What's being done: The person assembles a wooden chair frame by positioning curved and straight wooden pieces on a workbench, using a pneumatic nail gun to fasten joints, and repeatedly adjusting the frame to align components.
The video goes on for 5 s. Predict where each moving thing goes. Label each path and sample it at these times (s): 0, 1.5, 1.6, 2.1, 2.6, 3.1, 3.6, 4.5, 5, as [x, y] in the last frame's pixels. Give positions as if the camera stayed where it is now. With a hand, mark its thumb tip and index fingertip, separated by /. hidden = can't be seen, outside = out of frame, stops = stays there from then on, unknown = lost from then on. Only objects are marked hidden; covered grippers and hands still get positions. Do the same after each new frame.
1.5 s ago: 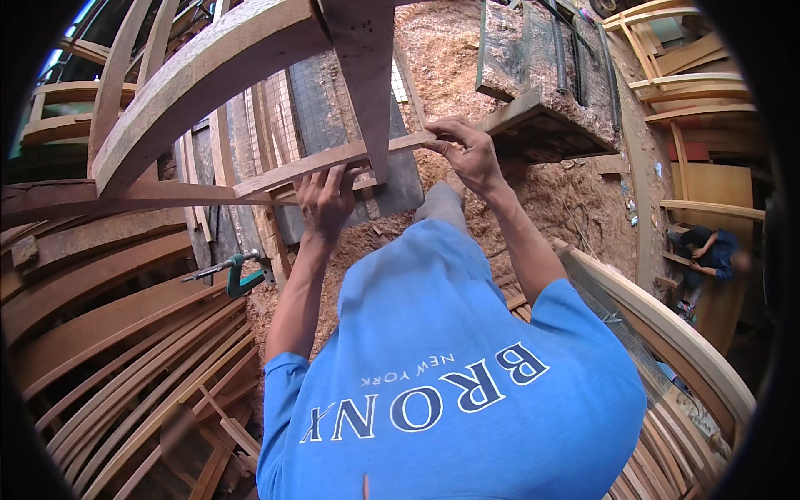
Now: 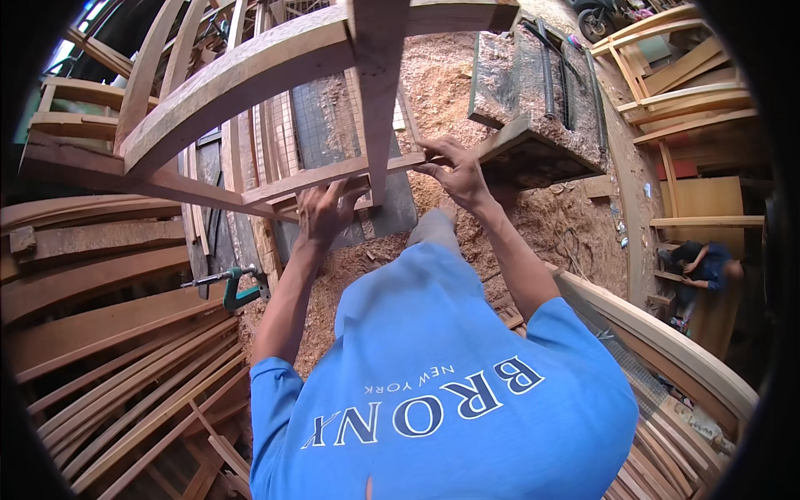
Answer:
wood-framed wire mesh panel: [335, 122] [326, 115] [331, 114] [327, 116] [327, 117] [323, 110] stops
left hand: [359, 193]/[347, 176] [368, 180]/[360, 163] [367, 181]/[358, 162] [355, 184]/[347, 165] [362, 187]/[357, 170] [368, 179]/[366, 163] [368, 182]/[367, 162] [370, 176]/[363, 155] [367, 180]/[352, 156]
right hand: [420, 168]/[417, 143] [419, 125]/[418, 117] [407, 128]/[406, 118] [400, 132]/[409, 118] [405, 136]/[409, 120] [398, 176]/[386, 160] [393, 176]/[384, 163] [396, 162]/[390, 155] [394, 160]/[385, 156]

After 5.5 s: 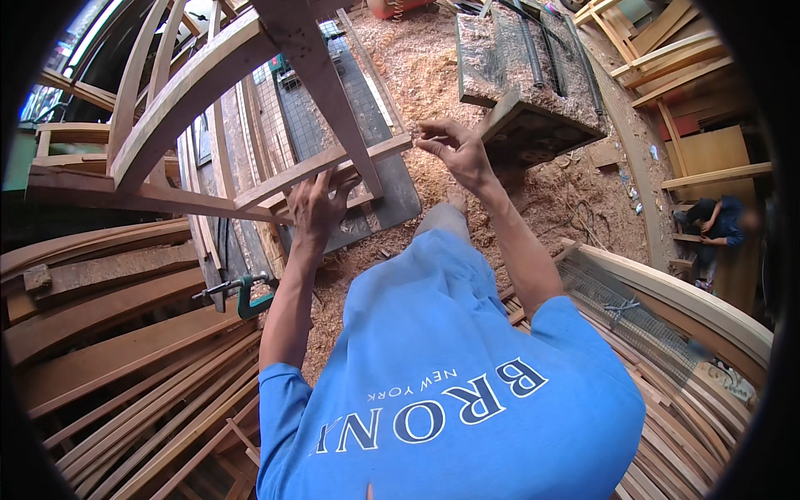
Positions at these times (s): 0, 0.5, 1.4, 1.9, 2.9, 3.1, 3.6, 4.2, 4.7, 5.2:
wood-framed wire mesh panel: [312, 106] [314, 111] [303, 110] [309, 124] [303, 125] [303, 124] [304, 119] [304, 109] [299, 113] [306, 112]
left hand: [352, 182]/[334, 160] [356, 186]/[339, 164] [365, 181]/[341, 164] [365, 179]/[332, 164] [370, 171]/[328, 159] [373, 169]/[331, 160] [368, 166]/[336, 155] [367, 169]/[342, 162] [370, 170]/[342, 166] [375, 169]/[350, 158]
right hand: [418, 145]/[417, 123] [410, 149]/[408, 131] [386, 159]/[381, 148] [379, 151]/[367, 147] [375, 147]/[364, 144] [376, 146]/[366, 143] [379, 149]/[371, 142] [385, 149]/[375, 142] stops

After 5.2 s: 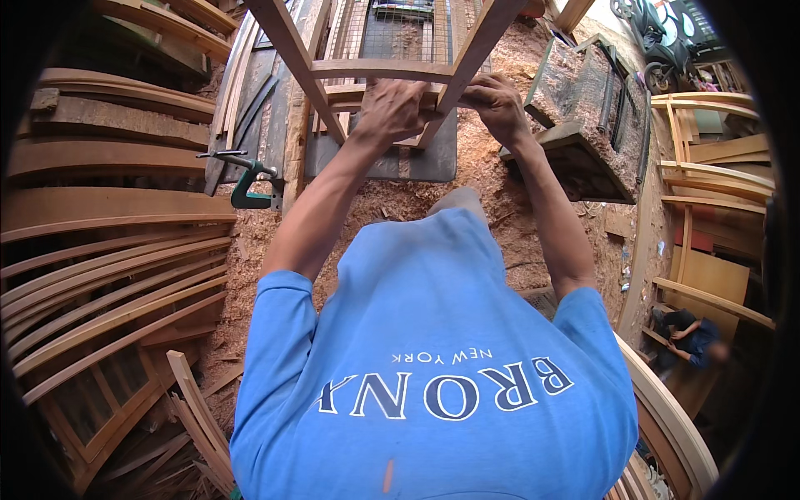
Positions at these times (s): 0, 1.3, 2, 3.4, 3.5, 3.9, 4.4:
wood-framed wire mesh panel: [406, 35] [417, 29] [414, 30] [412, 33] [409, 31] [399, 31] outside
left hand: [441, 116]/[421, 96] [431, 121]/[417, 100] [431, 121]/[417, 99] [434, 125]/[419, 97] [435, 124]/[420, 97] [438, 123]/[425, 101] [439, 122]/[433, 83]
right hand: [464, 97]/[457, 92] [485, 109]/[485, 96] [484, 115]/[492, 94] [486, 111]/[486, 95] [484, 113]/[488, 91] [487, 113]/[487, 95] [480, 117]/[477, 106]

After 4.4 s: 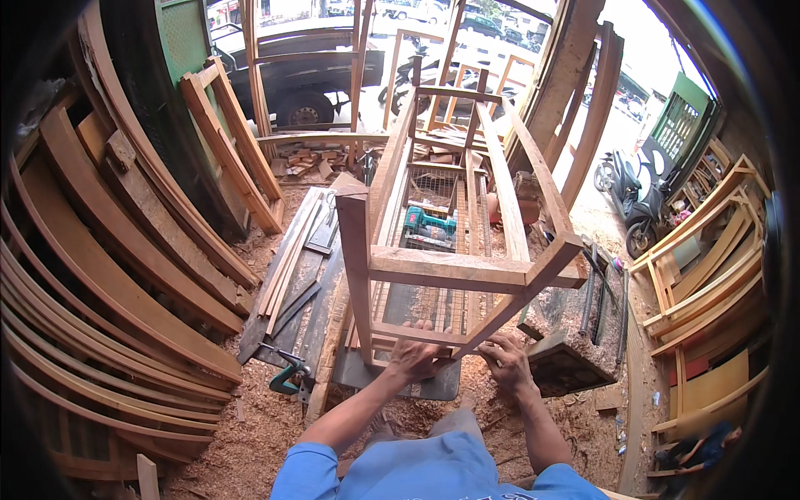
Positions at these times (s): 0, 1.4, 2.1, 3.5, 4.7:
teal pneumatic nail gun: [429, 226] [429, 226] [429, 226] [582, 306] [531, 348]
wood-framed wire mesh panel: [438, 244] [433, 248] [447, 258] [451, 262] [432, 289]
left hand: [451, 359]/[451, 329] [451, 362]/[450, 331] [416, 369]/[415, 340] [438, 366]/[434, 347] [446, 363]/[447, 338]
right hand: [482, 355]/[481, 347] [498, 355]/[505, 341] [452, 282]/[449, 278] [575, 319]/[574, 310] [548, 367]/[550, 361]

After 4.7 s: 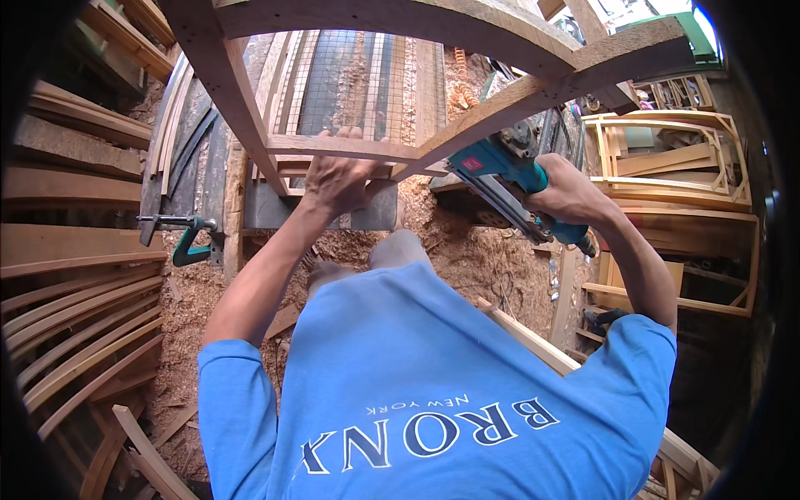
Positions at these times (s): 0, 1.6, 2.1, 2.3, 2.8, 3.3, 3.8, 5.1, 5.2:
teal pneumatic nail gun: [512, 175] [394, 199] [246, 116] [242, 106] [250, 104] [254, 94] [242, 104] [287, 203] [514, 318]
wood-framed wire mesh panel: [360, 85] [331, 59] hidden hidden hidden hidden hidden hidden [358, 60]
left hand: [383, 183]/[384, 149] [392, 154]/[385, 135] [411, 150]/[407, 134] [418, 151]/[414, 134] [402, 157]/[401, 139] [418, 151]/[409, 133] [413, 153]/[411, 136] [400, 165]/[388, 140] [393, 171]/[381, 147]
right hand: [531, 205]/[530, 196] [445, 267]/[418, 218] [209, 154]/[220, 120] [203, 147]/[217, 111] [222, 134]/[227, 116] [219, 125]/[229, 117] [209, 148]/[218, 124] [334, 341]/[342, 225] [524, 371]/[588, 332]

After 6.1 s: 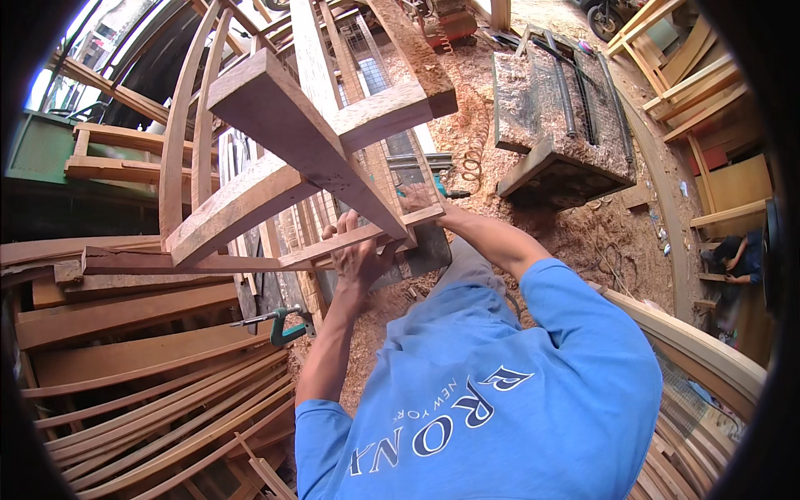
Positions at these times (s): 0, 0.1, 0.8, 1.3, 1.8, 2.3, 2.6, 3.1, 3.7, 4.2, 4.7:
teal pneumatic nail gun: [412, 181] [412, 184] [410, 194] [410, 194] [410, 194] [410, 194] [410, 194] [413, 185] [494, 172] [465, 204] [448, 203]
wood-framed wire mesh panel: [360, 125] [364, 128] [356, 170] [358, 167] [362, 154] [367, 149] [367, 147] [359, 135] [348, 164] [353, 172] [350, 170]
left hand: [396, 236]/[379, 228] [397, 238]/[378, 227] [403, 238]/[384, 206] [401, 239]/[384, 215] [400, 238]/[380, 220] [397, 241]/[378, 223] [396, 237]/[379, 225] [398, 238]/[380, 226] [404, 232]/[383, 207] stops
right hand: [404, 211]/[390, 194] [396, 215]/[381, 200] [447, 223]/[442, 204] [449, 211]/[444, 198] [443, 214]/[436, 201] [443, 214]/[433, 198] [459, 196]/[458, 182] [404, 214]/[398, 207] [511, 176]/[509, 167] [526, 211]/[522, 179] [503, 204]/[503, 175]

